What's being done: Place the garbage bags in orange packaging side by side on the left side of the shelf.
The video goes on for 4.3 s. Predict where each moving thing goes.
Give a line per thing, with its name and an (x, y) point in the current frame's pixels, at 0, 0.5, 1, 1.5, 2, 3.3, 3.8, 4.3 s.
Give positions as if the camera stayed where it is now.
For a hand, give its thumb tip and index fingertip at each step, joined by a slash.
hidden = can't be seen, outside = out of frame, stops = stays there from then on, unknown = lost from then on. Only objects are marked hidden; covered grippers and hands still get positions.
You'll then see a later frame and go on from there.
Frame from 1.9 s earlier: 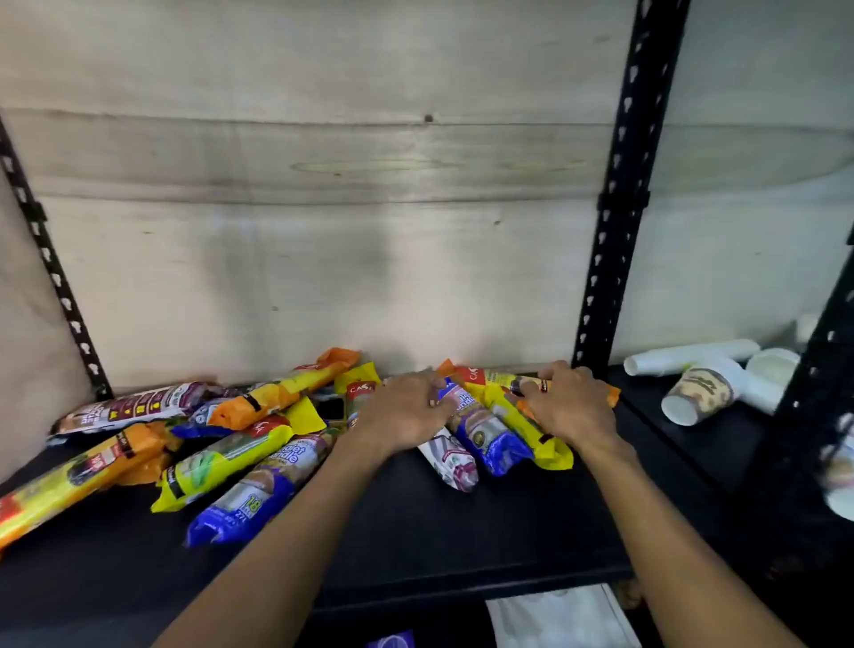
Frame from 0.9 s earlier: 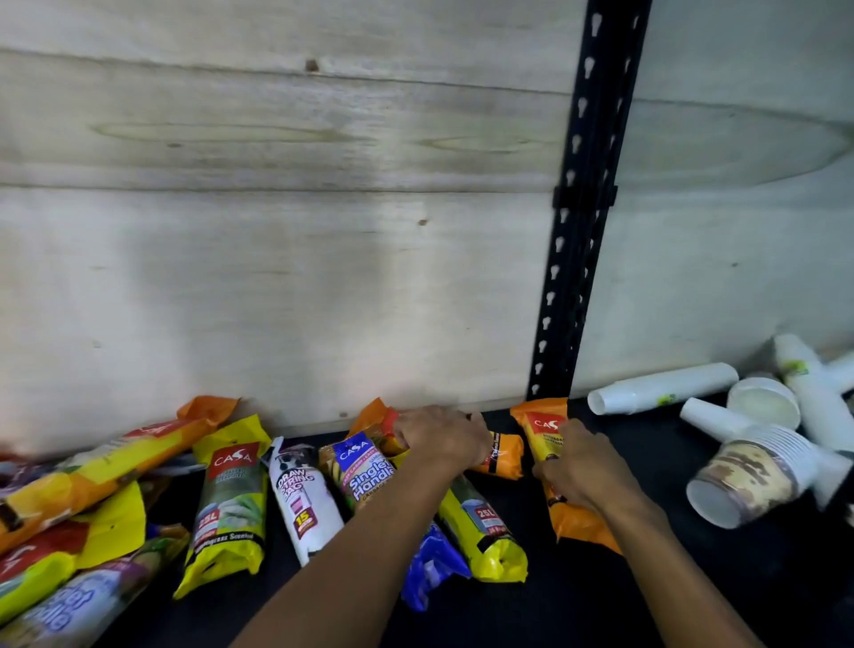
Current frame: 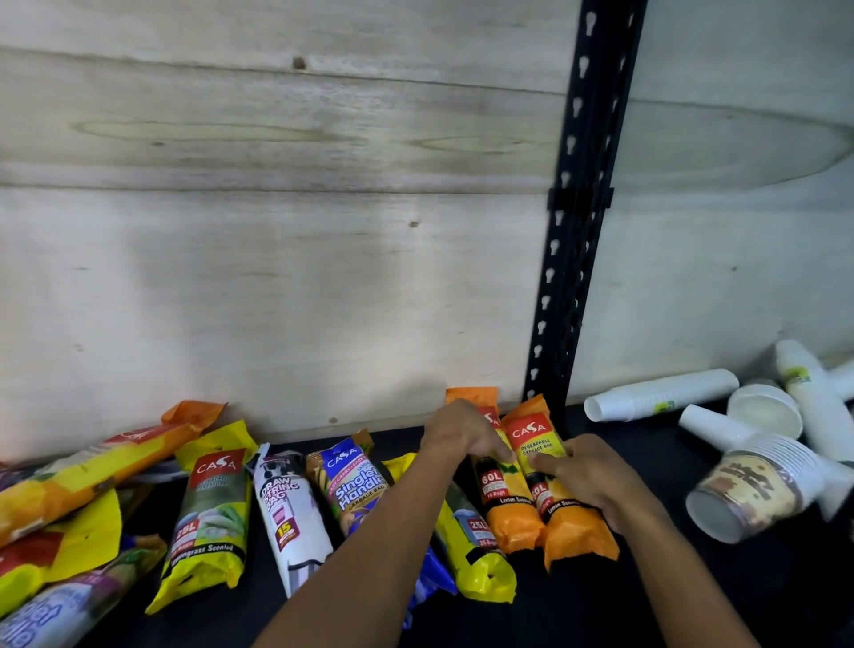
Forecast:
orange garbage bag pack: (495, 468) (498, 425) (218, 497) (121, 611) (104, 630) hidden hidden (115, 615)
orange garbage bag pack: (555, 481) (559, 441) (312, 488) (227, 588) (218, 608) hidden hidden (218, 594)
purple and white roll pack: hidden hidden hidden hidden hidden (19, 485) outside outside
left hand: (521, 455)/(481, 438) (517, 407)/(499, 393) (243, 447)/(226, 452) (136, 564)/(86, 542) (66, 530)/(50, 530) outside outside outside
right hand: (524, 458)/(538, 472) (542, 405)/(544, 410) (300, 446)/(299, 462) (200, 549)/(231, 550) (172, 492)/(234, 460) (17, 495)/(64, 469) outside outside

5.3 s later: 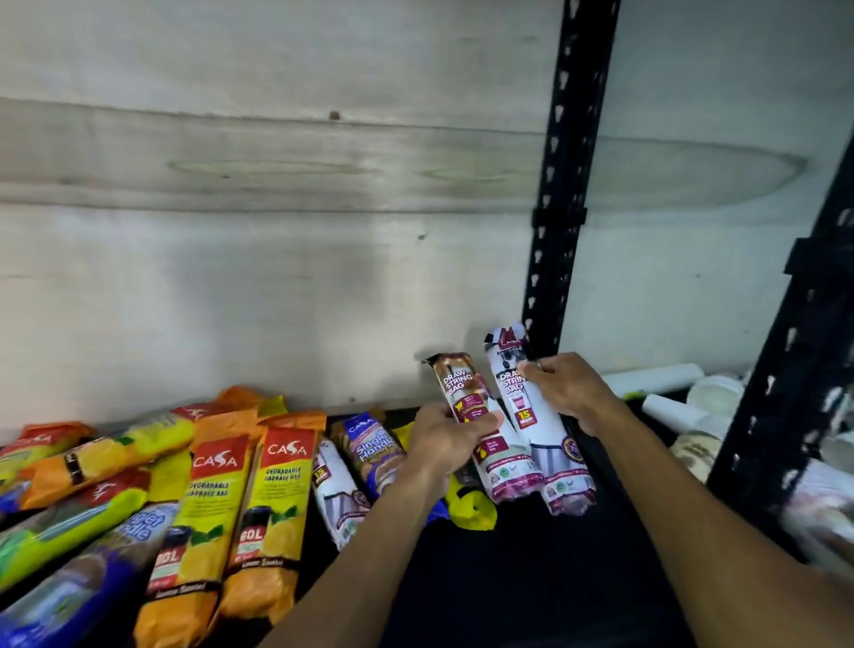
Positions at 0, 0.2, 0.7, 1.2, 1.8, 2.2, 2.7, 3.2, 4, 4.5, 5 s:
orange garbage bag pack: (200, 521) (200, 521) (200, 521) (200, 521) (200, 521) (200, 521) (200, 521) (200, 521) (211, 522) outside outside
orange garbage bag pack: (274, 514) (274, 514) (274, 514) (274, 514) (274, 514) (274, 514) (274, 514) (274, 514) (286, 503) (83, 492) outside
purple and white roll pack: (483, 426) (500, 442) (504, 470) (495, 473) (494, 473) (495, 473) (499, 473) (504, 466) stops
purple and white roll pack: (539, 420) (559, 446) (548, 467) (549, 467) (546, 463) (550, 466) (548, 471) (526, 466) stops
left hand: (502, 421)/(481, 419) (528, 435)/(482, 415) (524, 455)/(468, 417) (510, 464)/(478, 459) (509, 463)/(477, 455) (507, 460)/(482, 450) (504, 463)/(485, 452) (266, 422)/(245, 421) (228, 456)/(202, 456) outside outside
right hand: (519, 361)/(532, 387) (536, 391)/(550, 421) (520, 419)/(536, 441) (505, 443)/(533, 434) (542, 435)/(535, 448) (533, 433)/(538, 457) (528, 437)/(529, 446) (371, 419)/(394, 455) (262, 447)/(312, 432) (68, 417)/(117, 414) outside

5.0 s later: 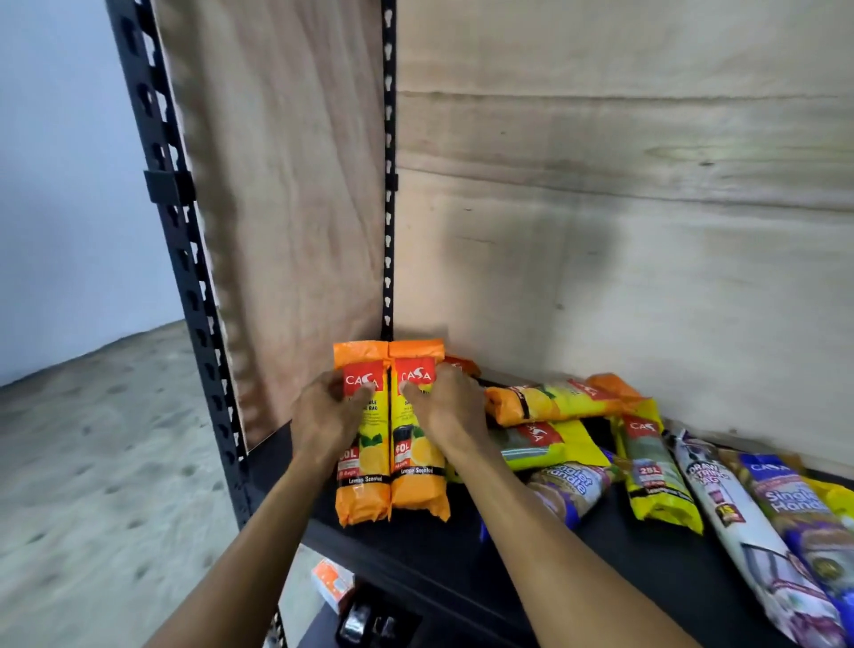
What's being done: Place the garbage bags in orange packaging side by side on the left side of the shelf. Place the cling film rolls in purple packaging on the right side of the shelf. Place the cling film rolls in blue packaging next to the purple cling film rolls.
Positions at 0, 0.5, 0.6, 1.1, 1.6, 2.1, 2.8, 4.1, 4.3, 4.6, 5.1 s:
orange garbage bag pack: (363, 430) (360, 418) stops
orange garbage bag pack: (419, 428) (411, 414) (410, 416) (421, 407) stops
purple and white roll pack: (747, 534) (747, 534) (747, 534) (747, 534) (747, 534) (724, 532) outside outside outside outside outside
left hand: (375, 377)/(355, 367) (376, 371)/(353, 362) (375, 366)/(349, 360) (473, 356)/(448, 348) (673, 453)/(652, 448) (668, 468)/(655, 458) outside outside outside outside outside
right hand: (395, 379)/(416, 385) (391, 374)/(415, 377) (394, 372)/(417, 378) (526, 363)/(551, 367) (734, 476)/(745, 483) (698, 485)/(726, 489) outside outside outside outside outside

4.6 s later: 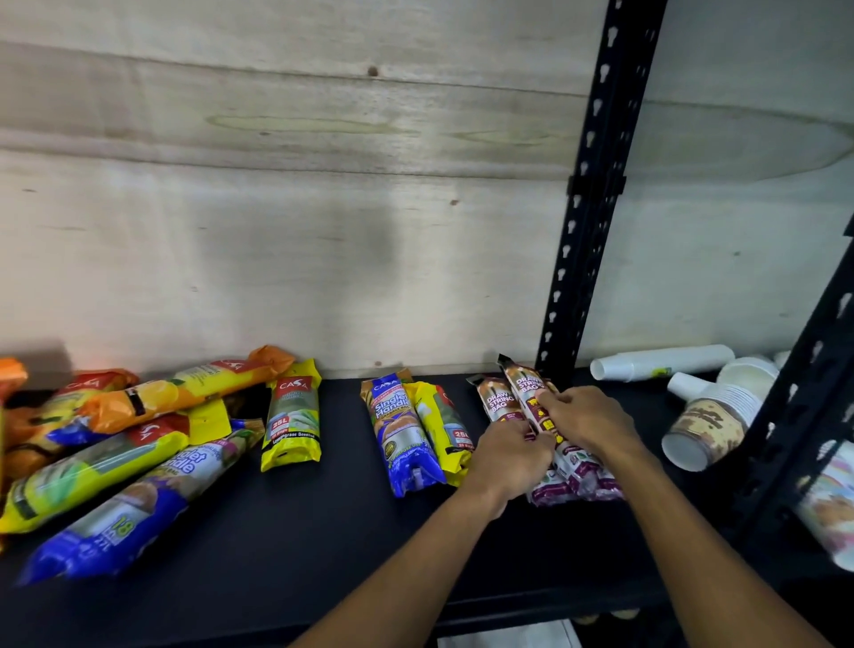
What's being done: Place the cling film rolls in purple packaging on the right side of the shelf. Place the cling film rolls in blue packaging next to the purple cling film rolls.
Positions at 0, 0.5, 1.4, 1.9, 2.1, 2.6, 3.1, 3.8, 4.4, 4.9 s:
purple and white roll pack: (551, 426) (528, 438) (561, 426) stops
blue roll pack: (402, 433) (402, 433) (366, 445) (392, 457) (385, 463) (365, 471) (365, 471) (394, 459) (458, 437) (464, 442)
yellow garbage bag pack: (444, 432) (444, 432) (424, 446) (462, 432) (443, 427) (304, 477) (269, 538) stops
left hand: (551, 430)/(555, 445) (459, 386)/(452, 393) (381, 426)/(359, 424) (419, 436)/(393, 431) (381, 400)/(373, 432) (263, 438)/(255, 431) (226, 523)/(211, 503) (284, 463)/(261, 461) (263, 443)/(243, 453) (142, 501)/(113, 509)
right hand: (542, 389)/(551, 411) (502, 361)/(511, 369) (395, 427)/(434, 430) (431, 407)/(469, 416) (408, 403)/(442, 417) (276, 494)/(294, 428) (247, 564)/(250, 487) (355, 450)/(416, 400) (456, 430)/(470, 407) (246, 415)/(272, 432)

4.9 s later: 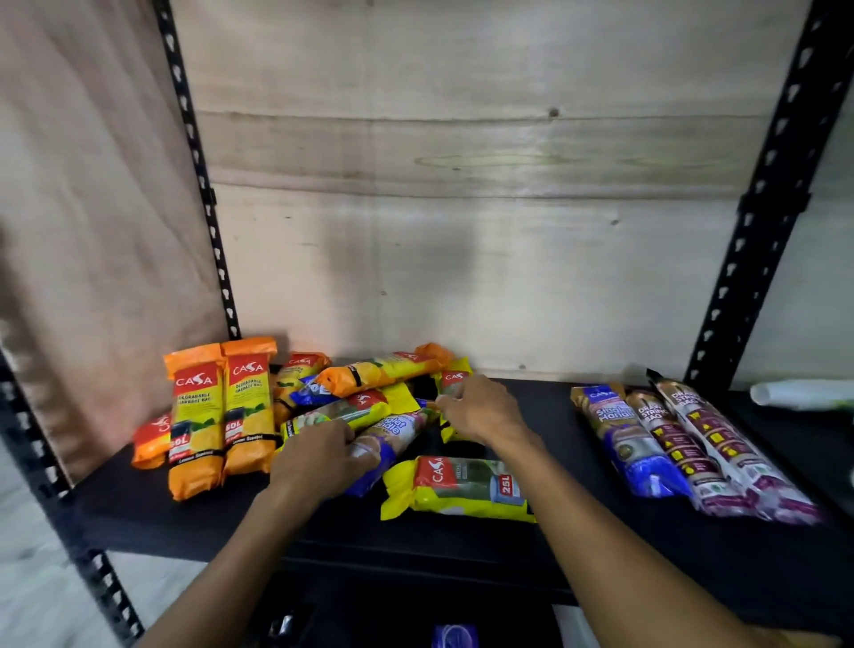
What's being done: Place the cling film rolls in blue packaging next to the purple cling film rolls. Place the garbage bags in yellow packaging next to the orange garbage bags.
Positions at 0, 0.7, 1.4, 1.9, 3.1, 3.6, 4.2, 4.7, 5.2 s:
blue roll pack: (380, 445) (385, 441) (516, 406) (563, 415) (579, 436) (574, 431) stops
yellow garbage bag pack: (454, 397) (454, 397) (454, 397) (454, 397) (454, 397) (454, 397) (459, 399) (483, 392) (498, 403)
orange garbage bag pack: (383, 369) (383, 369) (383, 369) (383, 369) (383, 369) (383, 369) (396, 364) (431, 372) (456, 392)
left hand: (377, 448)/(355, 451) (383, 463)/(358, 441) (536, 435)/(489, 386) (608, 445)/(546, 406) (594, 441)/(570, 429) (564, 406)/(541, 411) (392, 382)/(382, 356) (437, 379)/(422, 360) (481, 406)/(446, 385)
right hand: (440, 395)/(455, 412) (428, 405)/(425, 399) (552, 358)/(548, 361) (561, 367)/(562, 371) (599, 423)/(617, 422) (587, 390)/(602, 403) (434, 394)/(468, 390) (464, 394)/(491, 388) (472, 404)/(505, 394)

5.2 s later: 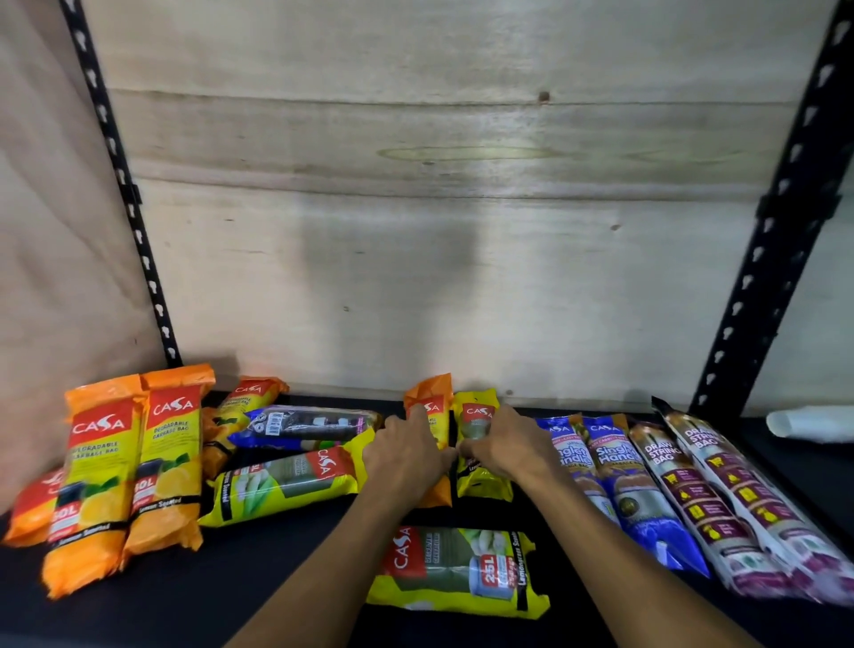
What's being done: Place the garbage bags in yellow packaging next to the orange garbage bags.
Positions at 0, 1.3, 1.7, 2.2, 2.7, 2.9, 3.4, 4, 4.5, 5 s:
blue roll pack: (304, 428) (322, 376) (418, 393) (567, 416) (610, 469) (608, 472) (604, 470) (627, 474) stops
orange garbage bag pack: (428, 438) (431, 440) (431, 440) (431, 440) (431, 440) (431, 440) (431, 440) (422, 448) (395, 436) (323, 400)
left hand: (461, 448)/(420, 419) (302, 362)/(250, 345) (416, 362)/(410, 372) (494, 434)/(491, 417) (494, 461)/(489, 433) (493, 462)/(487, 433) (491, 462)/(485, 433) (342, 482)/(334, 440) (332, 446)/(326, 423) (311, 387)/(296, 392)
right hand: (451, 444)/(490, 428) (344, 378)/(355, 387) (431, 380)/(421, 397) (539, 423)/(570, 432) (587, 464)/(636, 441) (581, 473)/(610, 419) (585, 474)/(615, 427) (397, 433)/(421, 432) (387, 438)/(408, 404) (346, 427)/(338, 392)

